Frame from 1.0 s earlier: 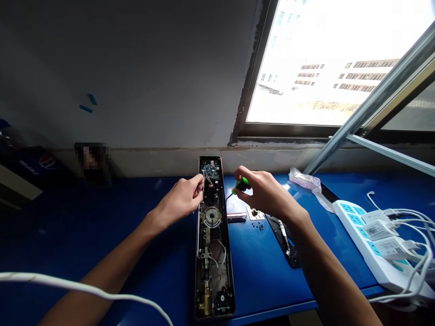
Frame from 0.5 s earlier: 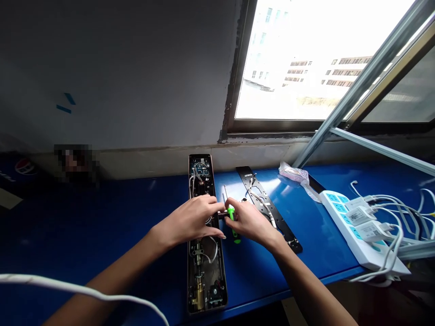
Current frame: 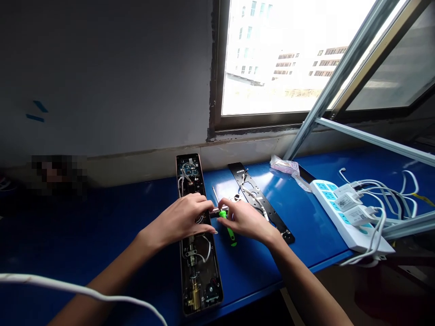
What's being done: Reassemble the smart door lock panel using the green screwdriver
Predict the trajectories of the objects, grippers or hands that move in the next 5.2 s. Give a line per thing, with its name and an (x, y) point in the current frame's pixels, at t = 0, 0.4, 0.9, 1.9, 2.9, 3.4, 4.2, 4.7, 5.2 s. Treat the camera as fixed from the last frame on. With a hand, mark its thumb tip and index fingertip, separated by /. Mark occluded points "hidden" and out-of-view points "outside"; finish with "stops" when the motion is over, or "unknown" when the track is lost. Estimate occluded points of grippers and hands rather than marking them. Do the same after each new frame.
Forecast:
green and black screwdriver: (226, 223) (227, 231) (227, 231) (227, 231) (259, 191) (279, 195) (268, 195) (249, 190) (197, 206)
small metal bracket: (239, 201) (242, 199) (233, 200) (184, 215) hidden hidden hidden hidden hidden
left hand: (217, 234)/(212, 216) (233, 228)/(233, 217) (211, 208)/(220, 207) (184, 205)/(192, 206) (227, 213)/(235, 211) (234, 217)/(234, 219) (231, 217)/(235, 218) (212, 224)/(213, 224) (193, 238)/(190, 240)
right hand: (222, 218)/(220, 212) (242, 202)/(240, 198) (232, 201)/(231, 195) (191, 218)/(188, 216) (253, 189)/(253, 186) (270, 189)/(284, 177) (259, 194)/(268, 181) (237, 187)/(254, 165) (192, 219)/(201, 180)

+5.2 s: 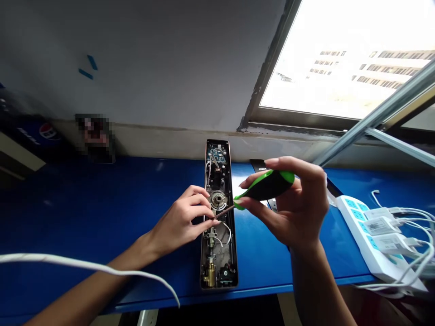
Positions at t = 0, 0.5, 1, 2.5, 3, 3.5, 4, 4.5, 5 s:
green and black screwdriver: (258, 190) (221, 195) (214, 204) (215, 213) (207, 207) (201, 202) (205, 206) (264, 200) (314, 196)
left hand: (218, 221)/(215, 222) (212, 222)/(211, 214) (200, 210)/(206, 208) (203, 213)/(207, 210) (203, 212)/(208, 209) (203, 212)/(208, 210) (203, 213)/(207, 210) (204, 211)/(213, 206) (257, 216)/(256, 214)
right hand: (238, 202)/(269, 164) (214, 207)/(216, 175) (217, 211)/(208, 188) (214, 216)/(216, 190) (224, 194)/(210, 171) (225, 192)/(199, 171) (210, 210)/(193, 187) (238, 195)/(258, 160) (292, 194)/(307, 174)

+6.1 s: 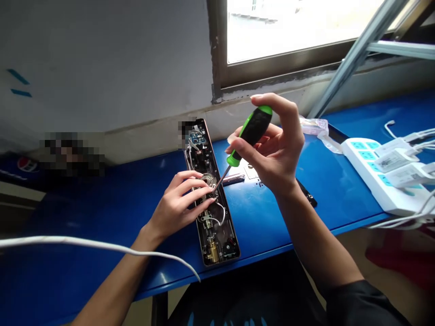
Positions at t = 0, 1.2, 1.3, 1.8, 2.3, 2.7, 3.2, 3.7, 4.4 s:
green and black screwdriver: (245, 141) (245, 153) (243, 153) (245, 160) (229, 173) (221, 174) (224, 177) (223, 171) (223, 176)
left hand: (211, 199)/(214, 191) (209, 200)/(208, 200) (209, 199)/(207, 199) (217, 204)/(212, 192) (217, 205)/(212, 192) (216, 204)/(211, 192) (215, 204)/(211, 193) (203, 198)/(212, 191) (201, 197)/(213, 190)
right hand: (230, 149)/(251, 102) (240, 161)/(268, 114) (238, 162)/(266, 107) (233, 174)/(276, 127) (219, 188)/(242, 152) (233, 183)/(236, 150) (233, 194)/(235, 155) (255, 167)/(234, 134) (243, 184)/(233, 149)

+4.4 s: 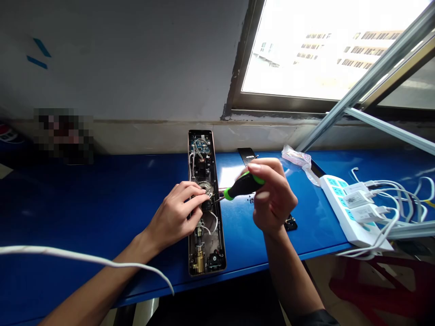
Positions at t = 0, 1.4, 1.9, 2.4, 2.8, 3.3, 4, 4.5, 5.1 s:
green and black screwdriver: (239, 187) (270, 172) (262, 170) (267, 166) (233, 162) (242, 166) (229, 170) (198, 180) (203, 171)
left hand: (199, 203)/(212, 198) (222, 201)/(232, 196) (241, 201)/(242, 201) (209, 197)/(221, 192) (192, 210)/(201, 201) (196, 208)/(200, 205) (199, 209)/(199, 201) (198, 209)/(198, 197) (206, 215)/(203, 186)
right hand: (255, 196)/(253, 167) (260, 174)/(278, 148) (255, 170)/(257, 152) (253, 169)/(283, 141) (225, 161)/(251, 137) (235, 164)/(261, 144) (219, 181)/(255, 141) (195, 195)/(193, 156) (220, 170)/(206, 140)

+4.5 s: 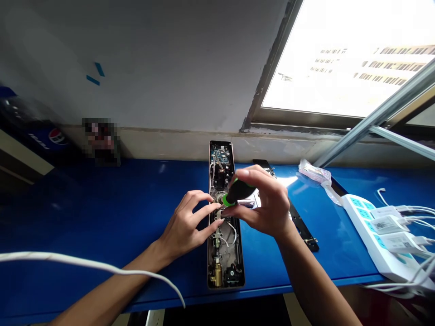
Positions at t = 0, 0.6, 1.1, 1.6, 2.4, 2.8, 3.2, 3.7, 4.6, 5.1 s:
green and black screwdriver: (235, 193) (240, 184) (236, 192) (239, 191) (239, 188) (235, 193) (237, 195) (239, 186) (275, 175) (251, 210)
left hand: (218, 219)/(220, 207) (225, 226)/(223, 196) (222, 224)/(222, 198) (218, 221)/(218, 201) (218, 221)/(218, 202) (218, 221)/(218, 202) (219, 222)/(219, 202) (219, 222)/(219, 203) (218, 222)/(225, 215) (229, 211)/(240, 203)
right hand: (227, 207)/(239, 172) (254, 184)/(248, 157) (235, 203)/(244, 174) (249, 196)/(242, 169) (260, 191)/(246, 166) (251, 200)/(238, 171) (243, 201)/(240, 174) (227, 199)/(237, 168) (265, 179)/(281, 155) (256, 216)/(245, 211)

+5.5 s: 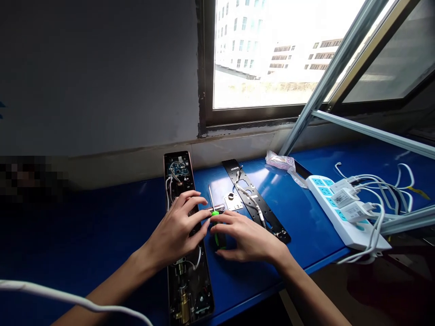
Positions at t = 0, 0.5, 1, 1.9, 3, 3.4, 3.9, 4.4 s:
square metal plate with hole: (233, 201) (231, 202) (229, 199) (181, 228) hidden hidden (184, 225) (184, 225)
white wrapped connector cable: (257, 206) (257, 206) (257, 206) hidden (242, 190) (252, 210) (224, 211) (215, 186)
left hand: (206, 221)/(213, 216) (222, 213)/(225, 214) (222, 212)/(224, 212) (157, 214)/(171, 206) (224, 205)/(227, 206) (227, 200)/(233, 180) (205, 179)/(208, 175) (181, 167)/(184, 159)
right hand: (218, 255)/(211, 238) (234, 197)/(225, 192) (232, 194)/(219, 185) (182, 222)/(168, 218) (241, 187)/(238, 183) (238, 191)/(234, 185) (223, 176)/(217, 162) (184, 167)/(177, 168)

